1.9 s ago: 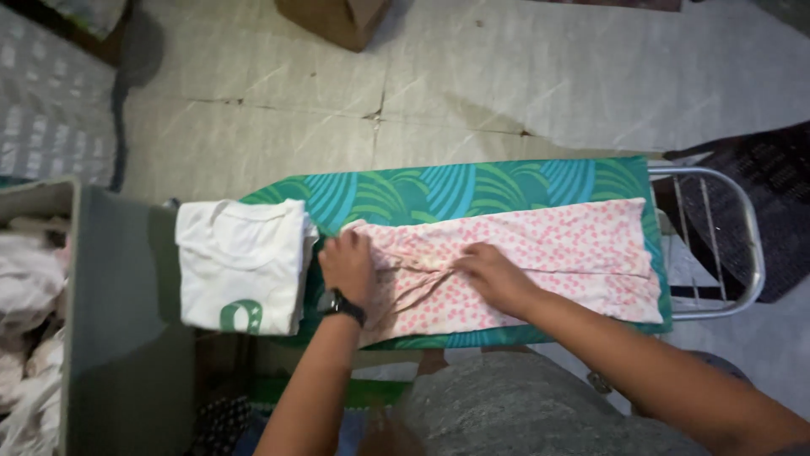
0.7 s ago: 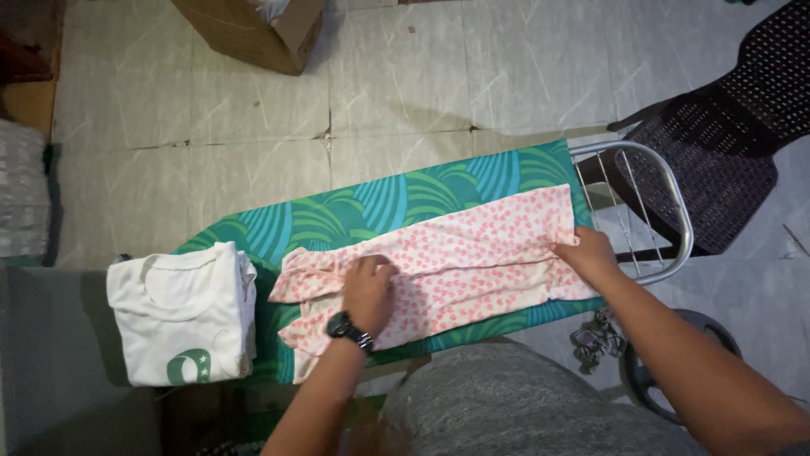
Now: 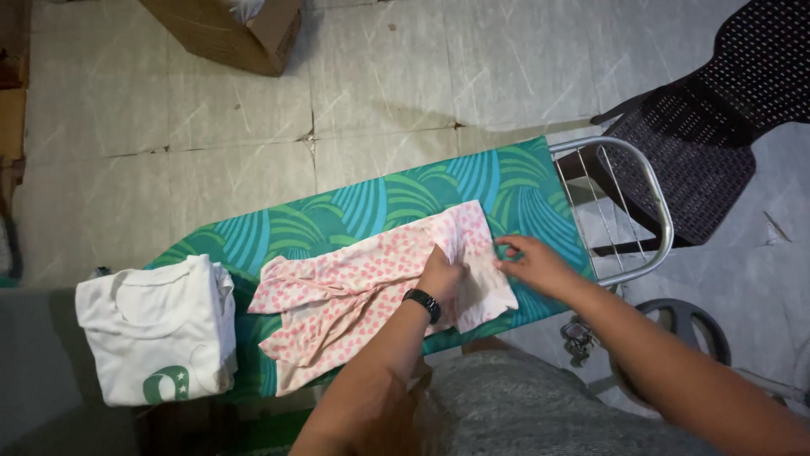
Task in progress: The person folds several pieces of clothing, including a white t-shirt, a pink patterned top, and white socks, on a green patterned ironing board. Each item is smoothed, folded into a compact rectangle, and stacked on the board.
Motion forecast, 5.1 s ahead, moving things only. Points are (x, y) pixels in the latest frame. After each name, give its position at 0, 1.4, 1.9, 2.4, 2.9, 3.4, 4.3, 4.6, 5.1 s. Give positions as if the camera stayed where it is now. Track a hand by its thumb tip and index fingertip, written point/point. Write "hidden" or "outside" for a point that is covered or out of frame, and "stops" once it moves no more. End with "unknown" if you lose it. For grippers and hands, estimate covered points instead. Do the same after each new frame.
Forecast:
pink patterned top: (386, 289) (321, 314) (297, 327) (261, 348) (203, 360) (314, 326) outside outside outside
left hand: (468, 264)/(459, 233) (386, 294)/(385, 256) (303, 330)/(289, 297) (282, 337)/(266, 319) (215, 292)/(286, 259) (330, 312)/(326, 299) (124, 345)/(87, 308) (158, 314)/(153, 294) (125, 317)/(124, 302)
right hand: (497, 269)/(496, 240) (444, 294)/(445, 257) (432, 294)/(430, 276) (367, 302)/(375, 287) (336, 367)/(303, 355) (393, 297)/(403, 265) (196, 334)/(202, 292) (239, 314)/(228, 273) (203, 332)/(195, 296)

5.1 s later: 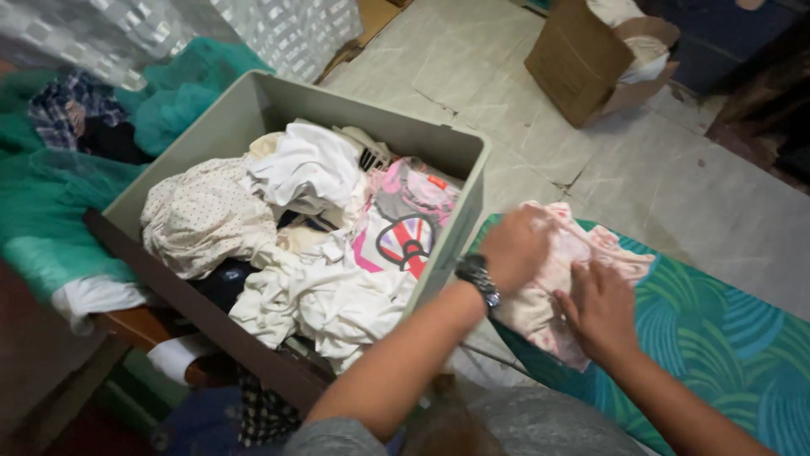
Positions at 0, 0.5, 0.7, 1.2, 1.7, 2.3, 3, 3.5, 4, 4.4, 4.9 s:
pink patterned top: (567, 276) (555, 259) stops
plain white t-shirt: (354, 304) (383, 295) (390, 294) (428, 267) outside outside (720, 297) (726, 305) outside outside (714, 381)
left hand: (536, 239)/(538, 226) (364, 251)/(344, 232) (351, 244)/(347, 238) (468, 169)/(450, 130) (527, 213)/(528, 200) outside (584, 352)/(589, 310) (555, 343)/(563, 329) (684, 227)/(698, 210) (663, 346)/(691, 340) (540, 417)/(538, 412)
right hand: (556, 295)/(577, 265) (455, 263)/(453, 237) (427, 269)/(425, 248) (481, 144)/(468, 132) outside outside (765, 411)/(797, 397) outside outside outside outside

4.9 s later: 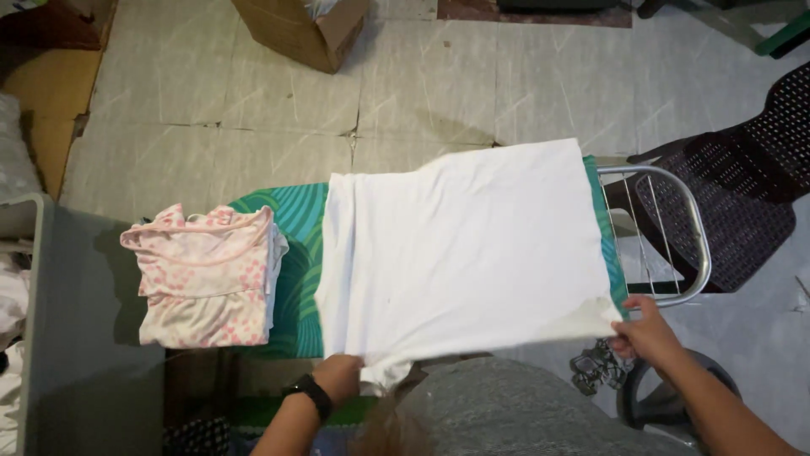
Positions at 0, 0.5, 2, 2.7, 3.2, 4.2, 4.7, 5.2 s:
plain white t-shirt: (462, 253) (455, 248) (443, 144) (452, 231) (454, 252) (464, 244) (465, 247) (455, 245)
left hand: (358, 379)/(359, 374) (326, 291)/(322, 259) (198, 124)/(203, 129) (317, 304)/(309, 289) (313, 331)/(301, 325) (336, 239)/(340, 222) (340, 228)/(345, 220) (339, 321)/(342, 309)
right hand: (614, 324)/(623, 308) (606, 290)/(600, 282) (674, 107)/(661, 115) (598, 262)/(593, 271) (605, 299)/(601, 310) (389, 241)/(389, 222) (394, 244)/(398, 231) (408, 306)/(390, 293)

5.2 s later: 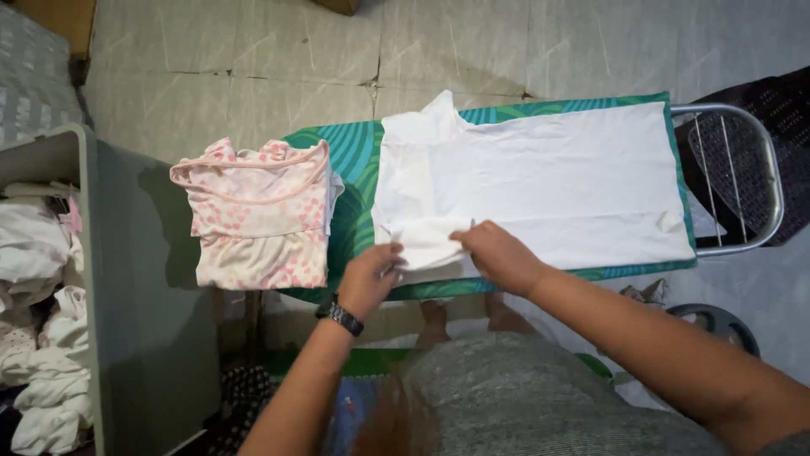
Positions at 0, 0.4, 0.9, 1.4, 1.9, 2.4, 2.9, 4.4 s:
plain white t-shirt: (529, 190) (528, 197) (537, 199) (527, 212) (534, 226) (529, 228) (528, 239) (528, 240)
left hand: (396, 269)/(401, 257) (390, 281)/(399, 274) (416, 217)/(400, 186) (386, 131)/(362, 132) (385, 114)/(368, 96) (377, 230)/(377, 224) (396, 286)/(400, 282) (397, 247)/(401, 242)
right hand: (473, 255)/(455, 241) (474, 285)/(453, 272) (533, 210)/(528, 192) (631, 137)/(624, 115) (637, 142)/(636, 135) (671, 183)/(663, 174) (672, 216)/(666, 208) (450, 239)/(444, 234)

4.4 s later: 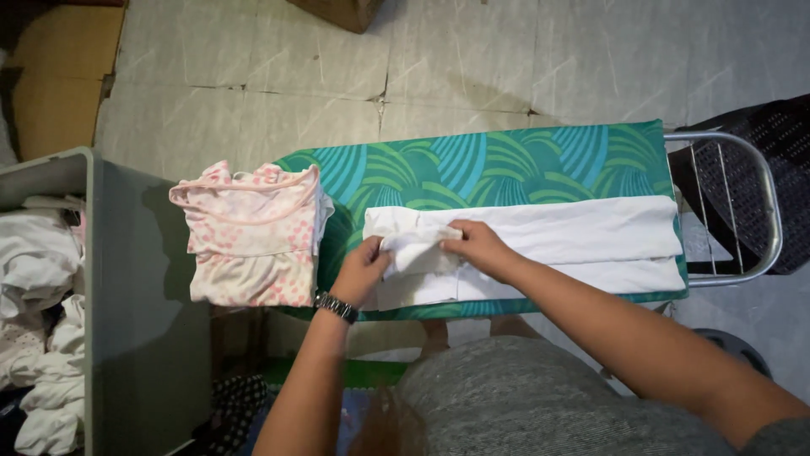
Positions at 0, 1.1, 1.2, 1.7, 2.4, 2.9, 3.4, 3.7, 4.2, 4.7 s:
plain white t-shirt: (519, 253) (522, 253) (525, 251) (517, 247) (477, 249) (476, 247) (444, 252) (425, 252) (419, 246) (444, 224)
left hand: (390, 257)/(394, 252) (366, 215)/(364, 215) (364, 215)/(361, 216) (447, 251)/(433, 218) (537, 233)/(539, 217) (539, 250)/(536, 222) (458, 238)/(462, 229) (388, 256)/(380, 234) (393, 251)/(386, 246) (378, 205)/(414, 202)
right hand: (442, 250)/(437, 244) (661, 209)/(664, 200) (660, 208)/(665, 200) (640, 238)/(663, 232) (546, 264)/(548, 234) (567, 254)/(582, 225) (517, 267)/(506, 232) (509, 258)/(502, 246) (448, 250)/(452, 230) (465, 306)/(435, 274)

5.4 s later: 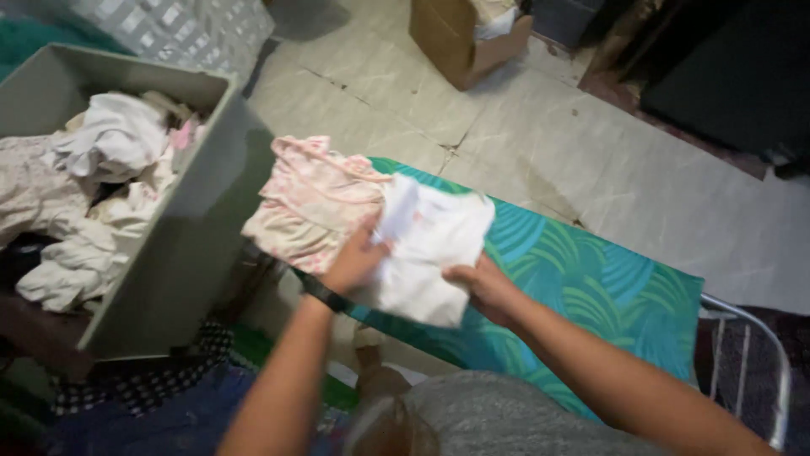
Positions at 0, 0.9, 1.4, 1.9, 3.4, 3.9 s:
plain white t-shirt: (427, 251) (317, 210) (343, 210) (336, 208) stops
crumpled off-white garment: (137, 218) (137, 218) (137, 218) (193, 243) (610, 277) (576, 311)
white garment with gathered edge: hidden hidden (126, 292) (126, 292) (468, 302) (444, 275)
left hand: (391, 245)/(386, 214) (325, 198)/(327, 169) (361, 190)/(357, 164) (215, 216)/(202, 200) (582, 234)/(575, 235) (496, 320)/(490, 291)
right hand: (445, 275)/(439, 242) (351, 230)/(362, 187) (360, 218)/(365, 178) (329, 200)/(331, 171) (641, 249)/(617, 242) (599, 321)/(607, 313)

